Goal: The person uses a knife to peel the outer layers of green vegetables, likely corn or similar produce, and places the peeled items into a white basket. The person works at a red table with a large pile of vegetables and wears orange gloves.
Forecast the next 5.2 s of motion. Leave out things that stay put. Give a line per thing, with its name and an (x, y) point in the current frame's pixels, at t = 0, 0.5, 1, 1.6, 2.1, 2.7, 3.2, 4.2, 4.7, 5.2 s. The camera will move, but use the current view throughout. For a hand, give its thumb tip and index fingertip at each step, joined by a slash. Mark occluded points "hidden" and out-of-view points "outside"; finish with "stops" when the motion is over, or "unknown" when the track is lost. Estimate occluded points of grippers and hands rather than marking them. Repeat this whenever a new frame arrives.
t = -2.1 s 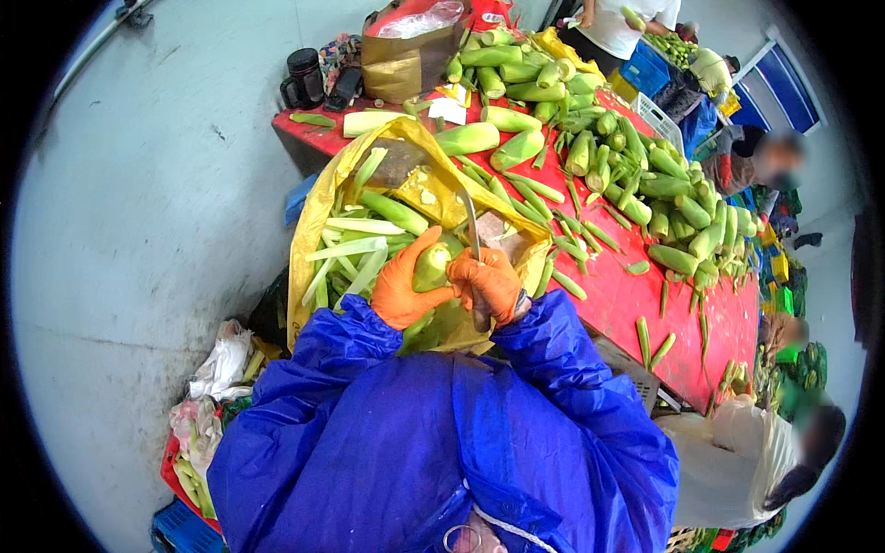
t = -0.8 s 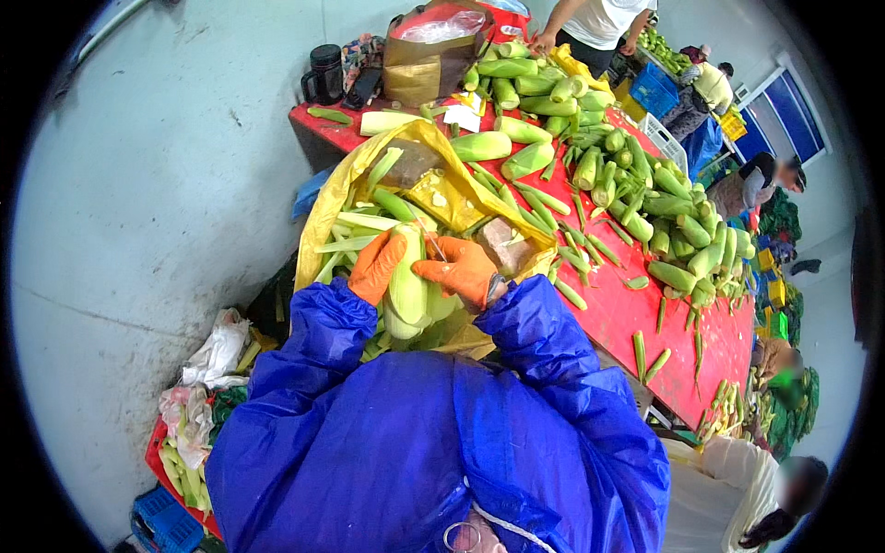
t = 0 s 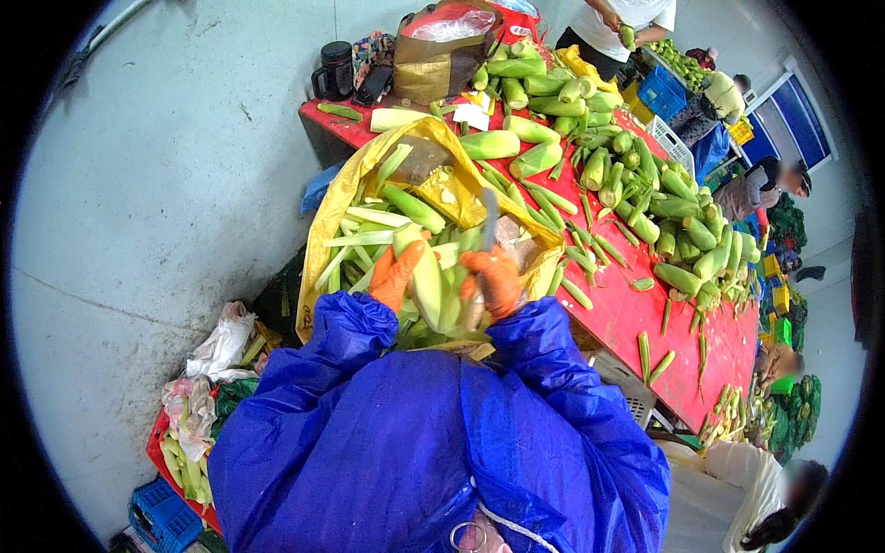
curved knife: (487, 242) (436, 255) (470, 253) (490, 258) (500, 251) (491, 295) (437, 304) (442, 319) (433, 323) (428, 326)
ear of corn: (420, 276) (426, 272) (431, 277) (448, 266) (423, 256) (409, 277) (431, 289) (429, 311) (425, 314) (420, 316)
left hand: (411, 242)/(425, 234) (409, 226)/(418, 229) (415, 235)/(441, 237) (458, 254)/(440, 223) (431, 259)/(416, 214) (429, 288)/(419, 251) (445, 306)/(437, 268) (443, 328)/(430, 300) (437, 335)/(431, 316) (431, 340)/(432, 322)
right hand: (469, 257)/(466, 259) (422, 276)/(446, 269) (452, 270)/(450, 272) (468, 261)/(464, 264) (484, 253)/(481, 257) (465, 303)/(447, 309) (453, 315)/(455, 303) (461, 329)/(456, 318) (450, 332)/(448, 323) (444, 335)/(440, 325)

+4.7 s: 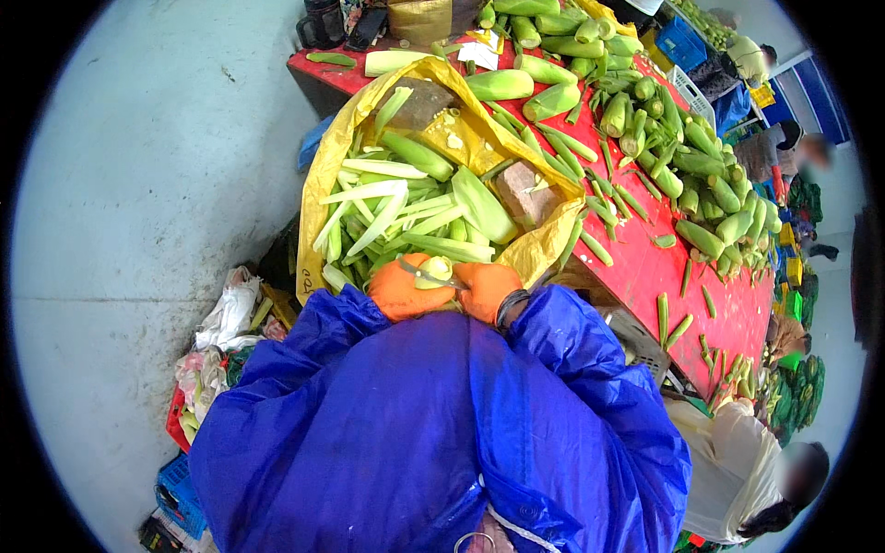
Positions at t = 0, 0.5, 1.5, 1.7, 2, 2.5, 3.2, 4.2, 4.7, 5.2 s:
curved knife: (442, 282) (437, 286) (632, 361) (656, 370) (612, 263) (510, 110) (522, 164) (528, 221) (531, 253) (459, 194)
ear of corn: (433, 274) (427, 277) (579, 307) (622, 372) hidden hidden hidden hidden hidden hidden
ear of corn: (552, 101) (552, 101) (552, 101) (552, 101) (552, 101) (554, 99) (483, 204) (432, 237) (372, 211) (420, 240)
left hand: (446, 297)/(439, 274) (439, 304)/(440, 282) (481, 275)/(485, 215) (470, 252)/(469, 206) (453, 250)/(446, 213) (391, 309)/(372, 286) (500, 208)/(484, 154) (407, 197)/(432, 181) (345, 174)/(366, 168) (425, 213)/(429, 174)
right hand: (460, 291)/(458, 281) (454, 295)/(449, 283) (593, 324)/(606, 307) (635, 372)/(645, 371) (625, 231)/(629, 228) (528, 116)/(522, 89) (518, 177)/(511, 170) (471, 230)/(467, 234) (514, 207)/(500, 212) (442, 221)/(441, 217)

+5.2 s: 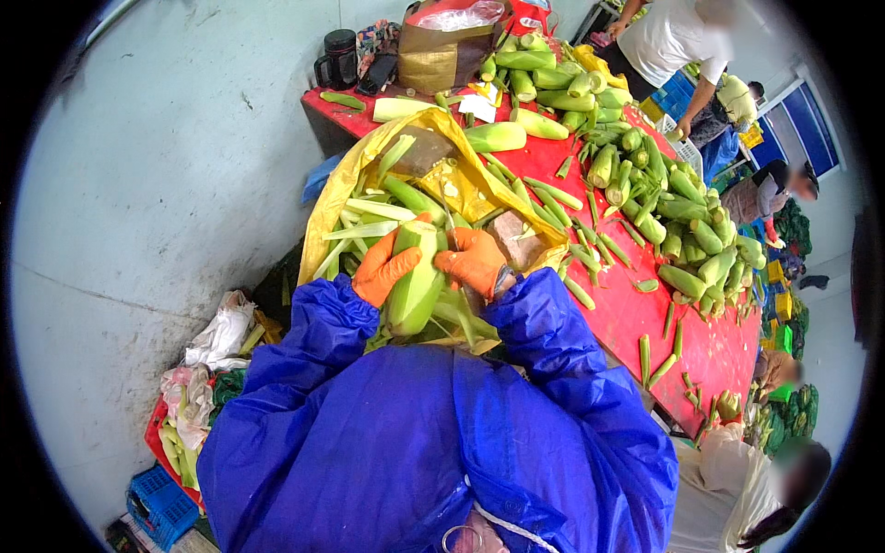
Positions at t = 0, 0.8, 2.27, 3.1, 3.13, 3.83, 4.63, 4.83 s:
curved knife: (452, 238) (553, 247) (495, 215) (646, 439) (645, 439) (622, 356) (542, 187) (530, 200)
ear of corn: (415, 276) (400, 265) (403, 258) (609, 438) (604, 440) hidden hidden hidden
ear of corn: (494, 137) (494, 137) (494, 137) (494, 137) (494, 137) (493, 137) (495, 191) (460, 245)
left hand: (420, 252)/(427, 218) (383, 236)/(400, 220) (424, 273)/(408, 218) (433, 265)/(435, 234) (430, 258)/(431, 228) (435, 307)/(427, 274) (459, 219)/(447, 164) (476, 235)/(467, 188)
right hand: (435, 261)/(434, 258) (529, 244)/(522, 245) (462, 235)/(487, 203) (629, 428)/(632, 435) (631, 428)/(633, 434) (507, 157)/(511, 135) (507, 199)/(507, 167) (500, 225)/(493, 215)

